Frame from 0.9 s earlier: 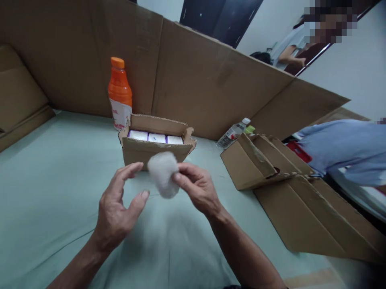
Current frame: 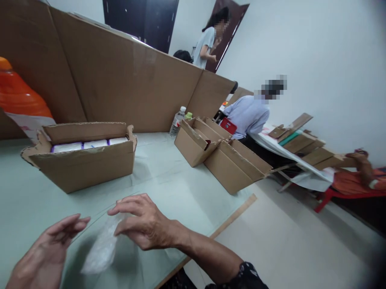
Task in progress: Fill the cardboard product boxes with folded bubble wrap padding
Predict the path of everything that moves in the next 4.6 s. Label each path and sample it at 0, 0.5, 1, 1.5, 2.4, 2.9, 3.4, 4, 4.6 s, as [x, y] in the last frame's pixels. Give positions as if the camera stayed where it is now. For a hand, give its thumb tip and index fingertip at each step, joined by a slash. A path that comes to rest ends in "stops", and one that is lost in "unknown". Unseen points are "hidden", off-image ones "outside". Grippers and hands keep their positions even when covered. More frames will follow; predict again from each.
long bubble wrap sheet: [103, 245] [122, 220] [118, 228] [117, 232] [108, 243] [86, 257] [90, 257] [109, 236] [116, 237]
left hand: [54, 239]/[76, 220] [109, 247]/[107, 231] [93, 248]/[95, 227] [101, 245]/[114, 228] [94, 252]/[100, 250] [74, 255]/[70, 248] [81, 282]/[78, 272] [85, 245]/[93, 236] [75, 249]/[71, 234]
right hand: [123, 229]/[119, 237] [109, 249]/[99, 242] [145, 218]/[137, 216] [134, 217]/[127, 206] [140, 205]/[128, 193] outside/[98, 243] [124, 236]/[117, 220] [120, 252]/[109, 244] [151, 218]/[149, 207]

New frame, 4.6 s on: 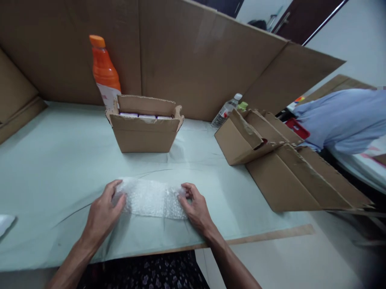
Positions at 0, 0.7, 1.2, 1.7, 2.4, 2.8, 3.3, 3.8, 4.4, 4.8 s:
cardboard box with purple-and-white packs: [146, 127] [146, 127] [146, 127] [146, 127] [149, 125] [170, 164] [233, 182] [284, 198] [271, 185] [271, 185]
long bubble wrap sheet: [151, 198] [151, 108] [150, 121] [152, 120] [322, 191] stops
left hand: [123, 193]/[121, 182] [130, 106]/[127, 110] unknown
right hand: [180, 196]/[179, 187] [177, 109]/[173, 108] [176, 120]/[174, 122] [157, 108]/[165, 121] [172, 133]/[173, 125] [200, 186]/[206, 167] [258, 212]/[265, 203] [280, 230]/[297, 227] [247, 234]/[245, 224] [192, 227]/[191, 207]

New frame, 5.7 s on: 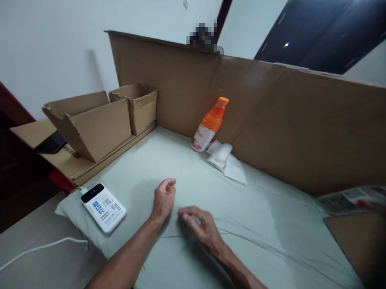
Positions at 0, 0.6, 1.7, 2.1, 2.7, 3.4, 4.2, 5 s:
cardboard box with white carton: [90, 127] [90, 124] [228, 200] [206, 197] [215, 181] [207, 178] [227, 193] [230, 192]
small bubble wrap sheet: [235, 170] [235, 170] [235, 170] [235, 170] [250, 178] [273, 191] [299, 235] [284, 234]
left hand: [174, 187]/[177, 183] [171, 181]/[171, 179] [168, 185]/[165, 180] [175, 194]/[172, 189] [185, 182]/[184, 182] [183, 187]/[183, 186] [188, 199]/[186, 192] [219, 270]/[216, 249]
right hand: [184, 213]/[177, 213] [106, 118]/[102, 118] [246, 227]/[235, 220] [236, 222]/[235, 202] [244, 224]/[241, 201] [293, 207]/[280, 206] [242, 240]/[247, 212] [291, 260]/[276, 249]

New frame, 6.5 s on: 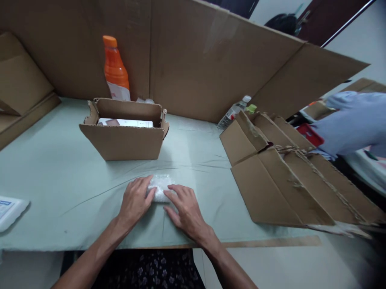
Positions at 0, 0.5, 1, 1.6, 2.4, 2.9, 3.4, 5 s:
small bubble wrap sheet: [160, 189] [154, 193] [152, 193] [159, 117] [159, 123] [156, 123] [154, 124] [158, 127]
left hand: [152, 187]/[153, 178] [154, 198]/[150, 185] [149, 202]/[152, 184] [138, 174]/[140, 167] stops
right hand: [166, 203]/[162, 191] [159, 204]/[157, 194] [156, 204]/[154, 176] [163, 116]/[162, 109] [160, 124]/[160, 121] [161, 126]/[160, 126] [159, 129]/[160, 129] [157, 106]/[153, 104]

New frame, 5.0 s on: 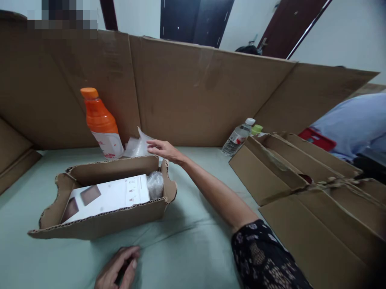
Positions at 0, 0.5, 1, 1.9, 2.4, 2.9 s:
cardboard box with white carton: [106, 201] [112, 206] [165, 234] [245, 175] [244, 172] [244, 172]
clear bubble wrap sheet: [142, 144] [145, 154] stops
right hand: [151, 149]/[147, 146] [170, 211]/[162, 191] [219, 255]/[210, 235] [262, 246]/[260, 222] [258, 244]/[252, 224] [166, 262]/[163, 248]

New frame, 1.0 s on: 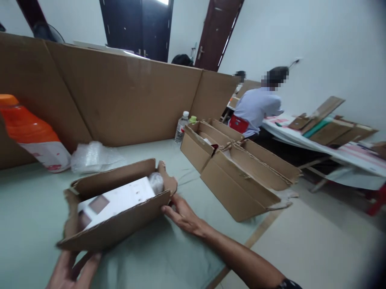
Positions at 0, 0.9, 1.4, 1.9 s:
cardboard box with white carton: [118, 209] [186, 152] stops
left hand: [94, 250]/[84, 228] [178, 172]/[174, 158] [159, 242]/[170, 226] [49, 260]/[57, 240]
right hand: [162, 207]/[157, 198] [197, 194]/[197, 181] [195, 194]/[193, 184] [126, 232]/[124, 226]

